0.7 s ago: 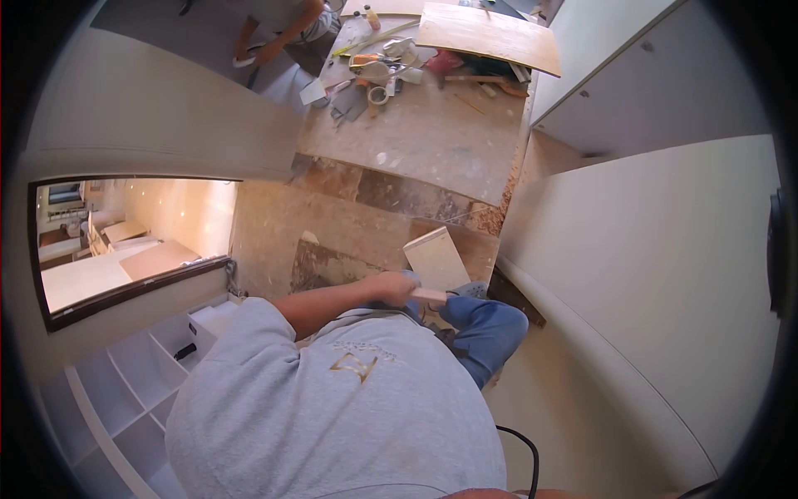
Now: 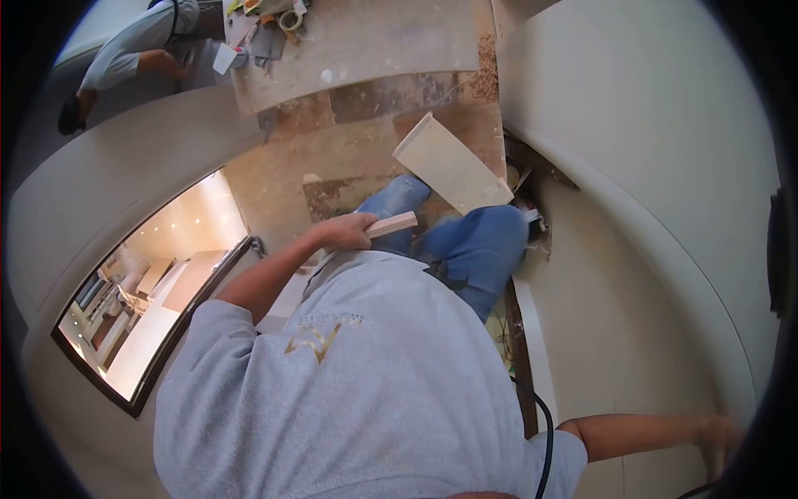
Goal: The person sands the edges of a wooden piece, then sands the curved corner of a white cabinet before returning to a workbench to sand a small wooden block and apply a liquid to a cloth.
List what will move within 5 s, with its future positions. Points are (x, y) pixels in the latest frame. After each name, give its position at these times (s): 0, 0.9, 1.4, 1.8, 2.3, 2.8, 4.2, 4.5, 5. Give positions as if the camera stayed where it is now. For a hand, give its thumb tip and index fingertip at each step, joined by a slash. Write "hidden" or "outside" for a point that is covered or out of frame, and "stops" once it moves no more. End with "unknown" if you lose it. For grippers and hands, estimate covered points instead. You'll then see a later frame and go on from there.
narrow wooden sanding block: (387, 226) (331, 126) (310, 87) (277, 131) (296, 120) (268, 86) hidden (270, 67) (270, 67)
small beige cloth: hidden hidden hidden hidden hidden hidden (257, 32) (266, 33) outside
left hand: (365, 242)/(371, 230) (383, 37)/(383, 29) (302, 93)/(296, 89) (276, 140)/(273, 132) (292, 130)/(289, 123) (269, 95)/(265, 93) (245, 35)/(248, 30) (257, 29)/(263, 25) outside

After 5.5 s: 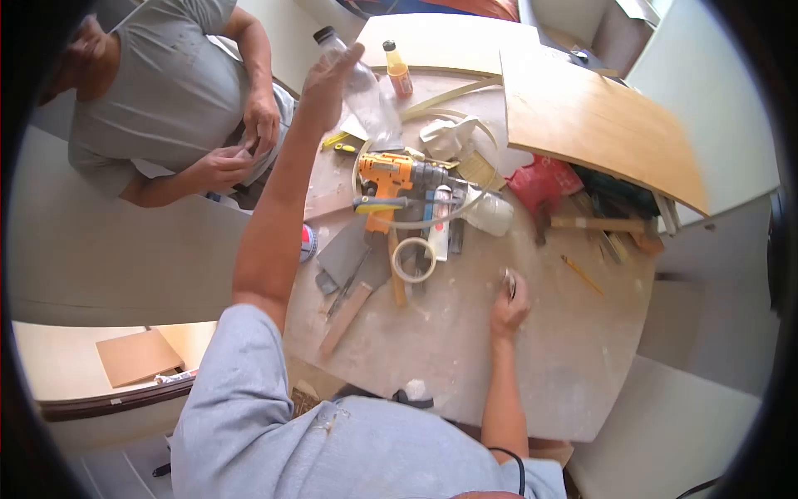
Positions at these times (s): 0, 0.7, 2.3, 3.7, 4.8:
small beige cloth: (509, 283) (370, 443) hidden (420, 492) (382, 453)
clear plastic bottle with black cap: (360, 92) (353, 420) hidden (369, 466) (379, 436)
left hand: (360, 49)/(364, 59) (354, 436)/(354, 414) (410, 455)/(420, 439) (396, 487)/(417, 478) (375, 442)/(380, 427)
right hand: (508, 276)/(512, 265) (377, 440)/(372, 423) (435, 468)/(429, 456) (446, 497)/(439, 482) (392, 447)/(390, 434)

